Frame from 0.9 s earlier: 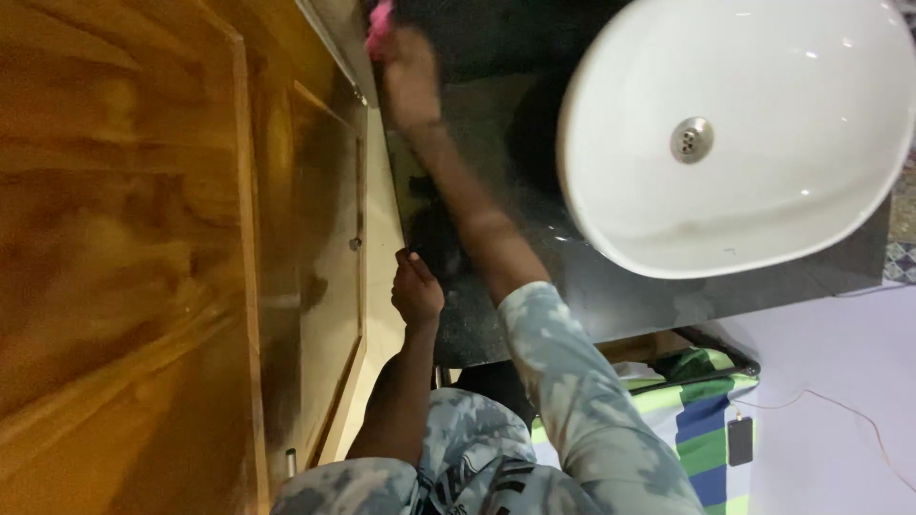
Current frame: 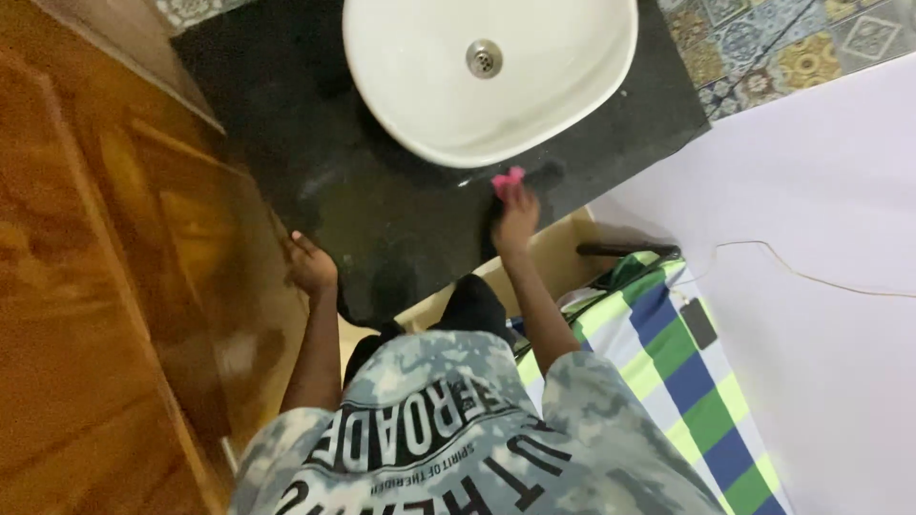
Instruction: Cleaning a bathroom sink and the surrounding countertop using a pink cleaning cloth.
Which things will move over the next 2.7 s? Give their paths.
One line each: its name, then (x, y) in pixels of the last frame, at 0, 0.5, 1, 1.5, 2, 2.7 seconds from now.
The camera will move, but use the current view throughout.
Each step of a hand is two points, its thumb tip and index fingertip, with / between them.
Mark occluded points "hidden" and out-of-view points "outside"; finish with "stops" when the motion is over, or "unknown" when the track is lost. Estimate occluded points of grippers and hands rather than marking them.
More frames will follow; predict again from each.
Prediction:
pink cleaning cloth: (507, 180) (538, 160) (571, 139) (528, 175) (531, 140) (650, 91)
left hand: (297, 233)/(282, 233) (321, 261)/(298, 267) (324, 262)/(298, 279) (308, 269)/(280, 293) (303, 272)/(276, 295) (307, 276)/(281, 303)
right hand: (503, 208)/(504, 182) (436, 179)/(431, 160) (568, 152)/(562, 131) (549, 186)/(540, 175) (545, 155)/(539, 137) (648, 117)/(659, 93)

